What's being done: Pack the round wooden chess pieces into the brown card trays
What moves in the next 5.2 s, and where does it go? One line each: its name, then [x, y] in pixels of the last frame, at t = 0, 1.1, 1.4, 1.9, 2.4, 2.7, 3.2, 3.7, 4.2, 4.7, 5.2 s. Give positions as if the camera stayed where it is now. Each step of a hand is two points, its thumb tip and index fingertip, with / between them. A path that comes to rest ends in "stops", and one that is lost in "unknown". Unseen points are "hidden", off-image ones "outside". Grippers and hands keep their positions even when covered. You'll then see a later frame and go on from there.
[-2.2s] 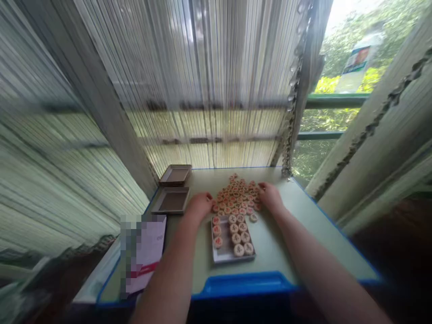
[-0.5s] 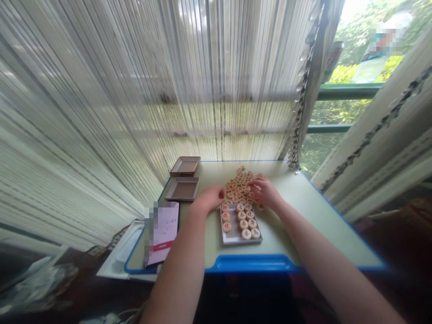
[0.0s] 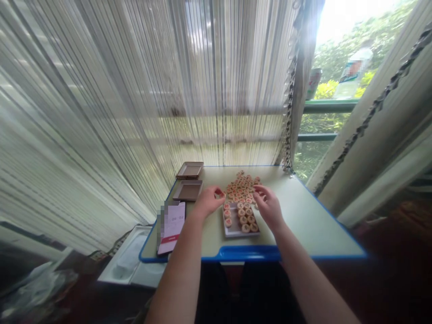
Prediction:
round wooden chess piece with red character: [221, 196] [227, 220] stops
left hand: [225, 198]/[223, 196] [230, 226]/[228, 222] [231, 226]/[230, 219] [231, 226]/[230, 220] [231, 226]/[230, 220] [230, 225]/[227, 220] [228, 223]/[229, 222] [225, 219]/[226, 219] [226, 189]/[228, 188] [237, 190]/[237, 189] [239, 192]/[240, 193]
right hand: [254, 194]/[252, 188] [237, 229]/[230, 224] [236, 228]/[233, 228] [235, 227]/[236, 228] [235, 226]/[235, 229] [236, 225]/[235, 227] [236, 225]/[234, 225] [238, 224]/[233, 219] [249, 187]/[244, 181] [251, 198]/[246, 198] [250, 200]/[247, 200]

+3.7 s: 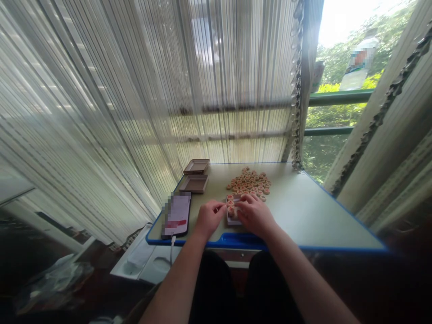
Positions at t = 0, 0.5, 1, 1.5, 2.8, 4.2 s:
round wooden chess piece with red character: hidden hidden hidden hidden [246, 179] [235, 215]
left hand: [227, 206]/[228, 207] [229, 178]/[232, 178] [241, 182]/[241, 181] [243, 183]/[244, 184] [244, 180]/[246, 182] [222, 201]/[225, 202]
right hand: [240, 211]/[235, 207] [252, 176]/[246, 170] [255, 189]/[250, 189] [254, 192]/[251, 192] [247, 181]/[246, 177] [236, 217]/[237, 216]

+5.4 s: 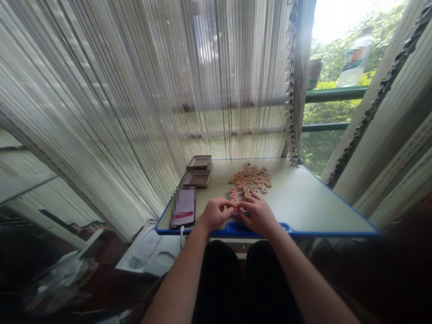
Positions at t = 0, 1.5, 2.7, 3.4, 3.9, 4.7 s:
left hand: [234, 209]/[236, 209] [235, 210]/[236, 211] [235, 209]/[237, 211] [234, 208]/[237, 203] [232, 209]/[234, 202] [227, 206]/[230, 200]

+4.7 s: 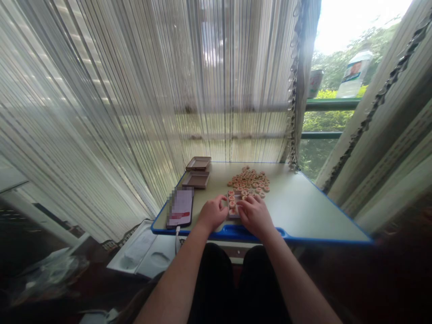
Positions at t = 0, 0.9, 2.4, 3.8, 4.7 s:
right hand: [240, 207]/[237, 206] [248, 193]/[245, 193] [247, 180]/[245, 180] [245, 182]/[247, 182] [248, 176]/[246, 174]

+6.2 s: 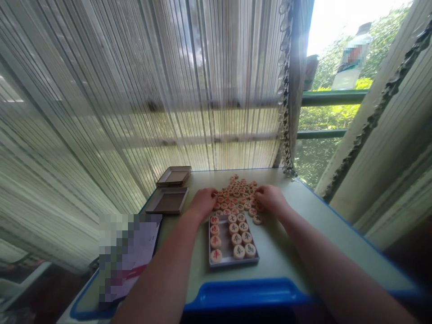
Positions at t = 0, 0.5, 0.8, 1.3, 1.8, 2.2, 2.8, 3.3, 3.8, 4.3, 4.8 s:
left hand: [216, 198]/[218, 194] [219, 196]/[219, 194] [216, 195]/[220, 191] [215, 196]/[217, 194] [222, 198]/[222, 197] [224, 199]/[225, 198] [233, 197]/[225, 211] [233, 198]/[225, 209] [231, 185]/[234, 184] [236, 181]/[240, 180] [236, 183]/[239, 182]
right hand: [257, 194]/[254, 195] [258, 187]/[255, 185] [256, 188]/[253, 188] [254, 188]/[254, 187] [237, 201]/[234, 200] [237, 200]/[235, 201] [235, 210]/[238, 216] [236, 207]/[239, 213] [244, 194]/[247, 183] [249, 188]/[248, 184] [251, 189]/[249, 185]

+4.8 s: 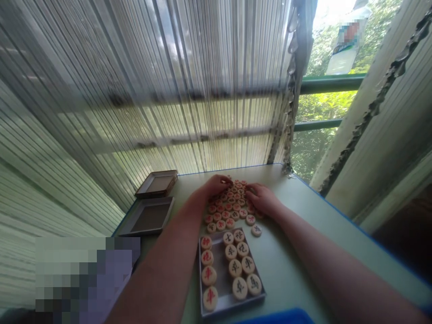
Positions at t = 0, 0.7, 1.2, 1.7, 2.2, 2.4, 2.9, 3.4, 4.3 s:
right hand: [246, 191]/[244, 187] [248, 191]/[247, 191] [250, 191]/[249, 191] [250, 191]/[248, 190] [257, 193]/[256, 190] [254, 195]/[256, 194] [252, 190]/[248, 187] [258, 195]/[257, 194] [248, 188]/[247, 185]

